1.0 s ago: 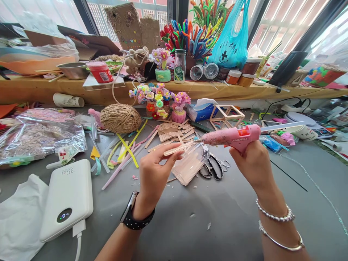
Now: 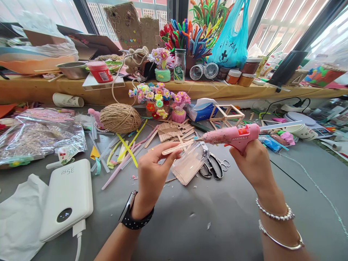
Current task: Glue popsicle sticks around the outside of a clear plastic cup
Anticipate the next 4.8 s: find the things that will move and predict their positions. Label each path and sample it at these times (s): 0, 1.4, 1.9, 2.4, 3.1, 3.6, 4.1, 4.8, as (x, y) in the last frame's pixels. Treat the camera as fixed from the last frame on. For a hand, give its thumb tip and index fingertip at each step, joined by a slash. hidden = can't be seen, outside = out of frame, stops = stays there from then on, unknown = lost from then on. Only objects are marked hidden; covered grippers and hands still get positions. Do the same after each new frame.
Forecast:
pink hot glue gun: (234, 136) (235, 135) (235, 135) (235, 135) (234, 135) (241, 132) (235, 136) (229, 141)
wooden popsicle stick: (177, 147) (178, 147) (177, 147) (177, 147) (177, 147) (177, 147) (178, 146) (185, 153)
left hand: (180, 151)/(178, 144) (180, 151)/(179, 144) (180, 150)/(178, 145) (180, 150)/(177, 144) (180, 150)/(178, 144) (180, 150)/(179, 144) (179, 150)/(178, 143) (185, 157)/(185, 148)
right hand: (235, 147)/(228, 139) (235, 147)/(233, 144) (236, 148)/(234, 145) (235, 148)/(233, 144) (236, 149)/(231, 143) (229, 141)/(238, 143) (227, 142)/(234, 144) (226, 137)/(227, 140)

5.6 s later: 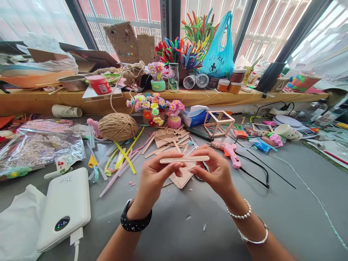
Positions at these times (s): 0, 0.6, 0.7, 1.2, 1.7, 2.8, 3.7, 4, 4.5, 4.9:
wooden popsicle stick: (184, 159) (187, 161) (187, 161) (188, 160) (188, 160) (193, 156) (193, 156) (194, 156) (198, 155) (200, 155)
right hand: (189, 169)/(191, 159) (194, 166)/(196, 159) (195, 165)/(196, 159) (197, 164)/(197, 159) (196, 163)/(197, 160) (202, 158)/(202, 155) stops

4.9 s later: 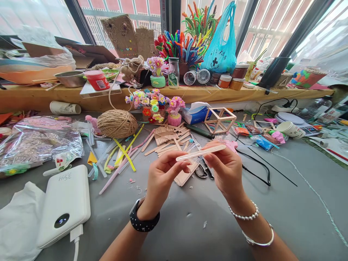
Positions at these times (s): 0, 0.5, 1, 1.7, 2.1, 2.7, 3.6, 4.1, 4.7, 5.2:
wooden popsicle stick: (201, 152) (217, 139) (217, 139) (224, 142) (223, 137) (216, 142) (214, 145) (210, 143) (212, 151) (195, 169)
clear plastic cup with sticks glued on: (186, 172) (187, 162) (184, 152) (186, 145) (191, 149) (182, 144) (179, 143) (178, 146) (180, 145) (181, 163)
left hand: (187, 161)/(187, 156) (196, 174)/(187, 151) (186, 158)/(179, 147) (172, 145)/(183, 141) (178, 147)/(190, 147) (183, 153)/(186, 147) (178, 150)/(184, 147) (182, 150)/(174, 143) (177, 146)/(176, 143) (179, 146)/(180, 150)
right hand: (203, 154)/(203, 152) (220, 142)/(220, 140) (221, 141)/(220, 139) (232, 140)/(226, 142) (232, 136)/(228, 137) (223, 139)/(219, 142) (222, 141)/(217, 145) (218, 140)/(217, 143) (216, 148)/(214, 149) (196, 168)/(200, 169)

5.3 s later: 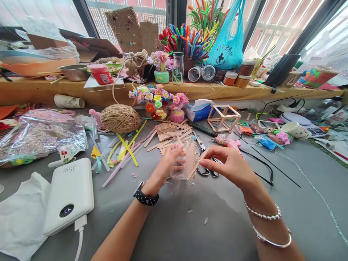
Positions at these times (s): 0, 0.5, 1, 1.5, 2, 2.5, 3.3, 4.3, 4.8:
wooden popsicle stick: (198, 164) (209, 149) (214, 148) (216, 145) (220, 145) (240, 140) (236, 139) (199, 148) (199, 148)
clear plastic cup with sticks glued on: (183, 159) (185, 154) (192, 150) (194, 142) (194, 141) (191, 143) (190, 143) (191, 138) (192, 138)
left hand: (184, 145)/(182, 146) (182, 144)/(189, 146) (187, 155)/(196, 146) (195, 159)/(188, 138) (187, 150)/(182, 134) (175, 144)/(182, 134) (182, 146)/(181, 138) (195, 160)/(179, 134) (196, 159)/(180, 135)
right hand: (198, 163)/(202, 165) (212, 146)/(210, 149) (220, 142)/(216, 148) (222, 140)/(218, 148) (227, 139)/(220, 145) (249, 135)/(241, 139) (245, 134)/(240, 137) (209, 142)/(209, 145) (209, 143)/(207, 144)

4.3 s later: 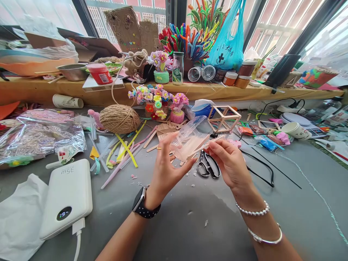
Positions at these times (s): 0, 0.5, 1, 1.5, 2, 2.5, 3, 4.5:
wooden popsicle stick: (199, 149) (199, 149) (199, 148) (199, 148) (198, 149) (198, 149) (198, 150) (196, 140)
left hand: (195, 161)/(179, 135) (196, 160)/(180, 136) (194, 159)/(180, 136) (194, 160)/(180, 136) (192, 157)/(180, 137) (192, 158)/(180, 137) (192, 160)/(181, 137) (182, 147)/(175, 134)
right hand: (210, 144)/(209, 146) (209, 144)/(207, 146) (208, 144)/(206, 145) (207, 145)/(207, 147) (206, 145)/(206, 148) (206, 145)/(205, 147) (206, 145)/(205, 148) (225, 137)/(223, 138)

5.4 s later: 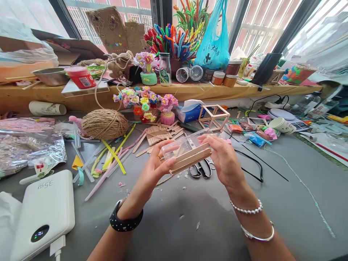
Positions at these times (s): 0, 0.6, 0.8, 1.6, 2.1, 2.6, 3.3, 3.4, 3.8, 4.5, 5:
left hand: (175, 156)/(173, 142) (173, 157)/(174, 142) (173, 157)/(174, 142) (175, 160)/(173, 142) (176, 160)/(173, 143) (171, 156)/(174, 143) (173, 160)/(176, 143) (173, 160)/(176, 143) (176, 164)/(177, 145) (188, 162)/(176, 141) (191, 165)/(181, 145)
right hand: (209, 138)/(201, 142) (208, 140)/(202, 147) (209, 141)/(202, 147) (208, 144)/(203, 148) (207, 145)/(203, 149) (208, 141)/(204, 146) (212, 140)/(204, 147) (212, 140)/(204, 147) (213, 142)/(207, 148) (197, 143)/(195, 133) (191, 150)/(191, 133)

